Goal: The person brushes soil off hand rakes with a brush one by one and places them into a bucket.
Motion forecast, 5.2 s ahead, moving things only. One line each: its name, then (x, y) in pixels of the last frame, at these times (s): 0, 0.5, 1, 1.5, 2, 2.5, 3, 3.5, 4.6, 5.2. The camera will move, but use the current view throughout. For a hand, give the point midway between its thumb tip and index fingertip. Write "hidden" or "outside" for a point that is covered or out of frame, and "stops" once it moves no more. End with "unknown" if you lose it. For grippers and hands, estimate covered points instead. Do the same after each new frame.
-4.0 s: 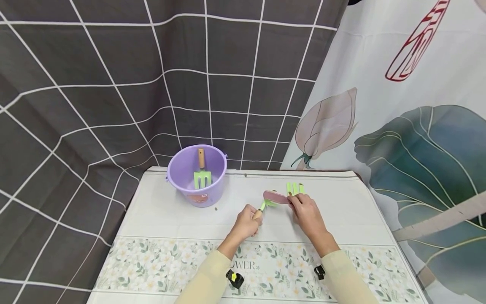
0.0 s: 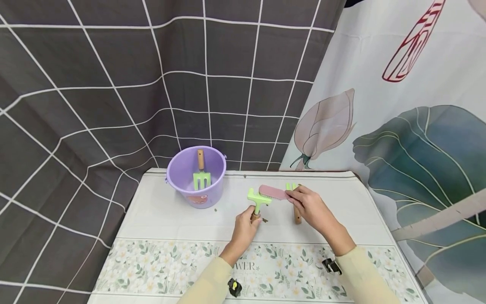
pink brush: (279, 194) (283, 189) (277, 196) (275, 195) (282, 190) (278, 198) (285, 198) (294, 196) (312, 212) (315, 219)
green hand rake with wooden handle: (257, 209) (257, 210) (258, 210) (259, 212) (259, 212) (259, 212) (260, 213) (258, 210) (238, 196) (219, 189)
left hand: (264, 216) (265, 218) (265, 218) (266, 220) (266, 220) (266, 220) (267, 222) (265, 221) (245, 208) (227, 201)
right hand: (290, 197) (293, 191) (290, 198) (287, 198) (292, 193) (290, 202) (296, 201) (305, 201) (324, 219) (327, 227)

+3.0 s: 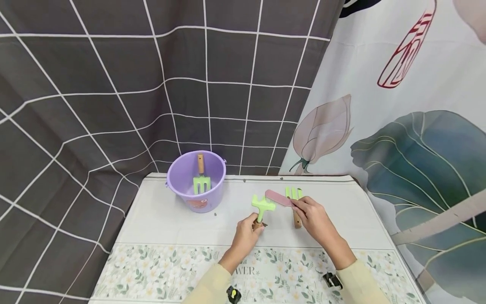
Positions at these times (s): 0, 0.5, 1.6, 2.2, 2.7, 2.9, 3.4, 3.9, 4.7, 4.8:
pink brush: (285, 201) (293, 200) (311, 216) (314, 223) (315, 225) (315, 226) (315, 229) stops
green hand rake with wooden handle: (260, 216) (258, 214) (238, 200) (219, 193) (203, 182) (197, 181) (193, 180) (192, 179) (196, 183) (197, 183)
left hand: (267, 225) (264, 225) (244, 211) (227, 204) (205, 189) (199, 187) (192, 188) (190, 186) (193, 180) (193, 180)
right hand: (295, 205) (304, 204) (323, 222) (326, 231) (328, 233) (328, 235) (329, 237) stops

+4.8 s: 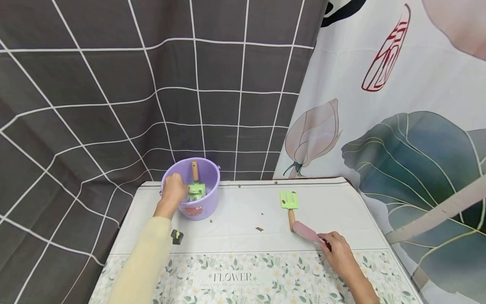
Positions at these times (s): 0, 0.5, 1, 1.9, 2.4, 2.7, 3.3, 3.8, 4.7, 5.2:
pink brush: (311, 235) (311, 235) (311, 235) (314, 230) (317, 226) (318, 223) (325, 220) (328, 221) (327, 222) (326, 226)
green hand rake with wooden handle: (190, 189) (190, 191) (190, 190) (204, 191) stops
left hand: (187, 186) (190, 190) (190, 190) (193, 181) (202, 180) (210, 183) (225, 189) (248, 201) (276, 210) (289, 219)
right hand: (324, 242) (324, 242) (324, 242) (327, 237) (330, 233) (332, 230) (338, 228) (340, 229) (339, 230) (338, 234)

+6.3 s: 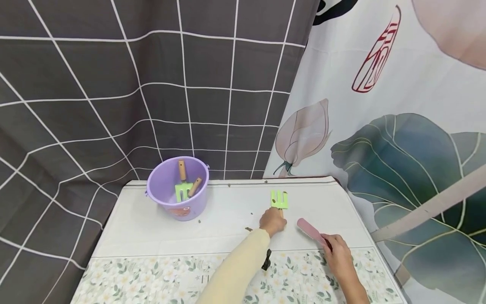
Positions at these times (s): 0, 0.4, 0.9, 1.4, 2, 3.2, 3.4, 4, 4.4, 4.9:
pink brush: (314, 234) (311, 234) (306, 233) (304, 231) (295, 226) (272, 212) (268, 212) (262, 213) (262, 208) (262, 202)
green hand fork with wooden handle: (280, 209) (278, 209) (275, 210) (274, 211) (268, 211) (250, 216) (248, 218) (244, 220) stops
left hand: (285, 223) (281, 221) (278, 219) (278, 220) (273, 224) (256, 227) (253, 228) (251, 230) stops
right hand: (327, 240) (323, 242) (317, 239) (316, 237) (306, 231) (282, 216) (278, 215) (273, 215) (272, 211) (272, 206)

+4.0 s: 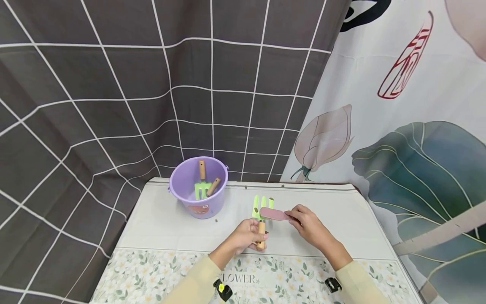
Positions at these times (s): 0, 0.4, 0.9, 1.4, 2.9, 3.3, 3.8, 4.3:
pink brush: (279, 215) (280, 211) (280, 205) (280, 200) (280, 204) (282, 200) (279, 210) (280, 207)
right hand: (291, 218) (290, 214) (289, 209) (290, 203) (290, 207) (293, 202) (290, 212) (291, 210)

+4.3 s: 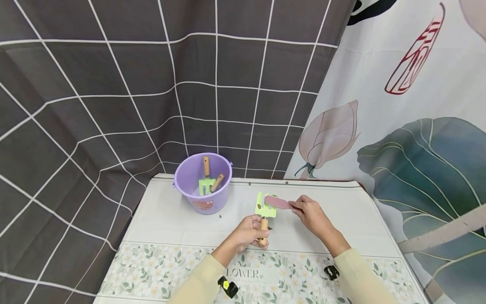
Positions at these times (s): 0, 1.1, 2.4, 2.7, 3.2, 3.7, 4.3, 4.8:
pink brush: (284, 204) (283, 203) (289, 194) (286, 199) (277, 212) (277, 208) (280, 202) (276, 212)
right hand: (294, 207) (294, 205) (299, 198) (297, 203) (288, 215) (288, 210) (291, 205) (287, 214)

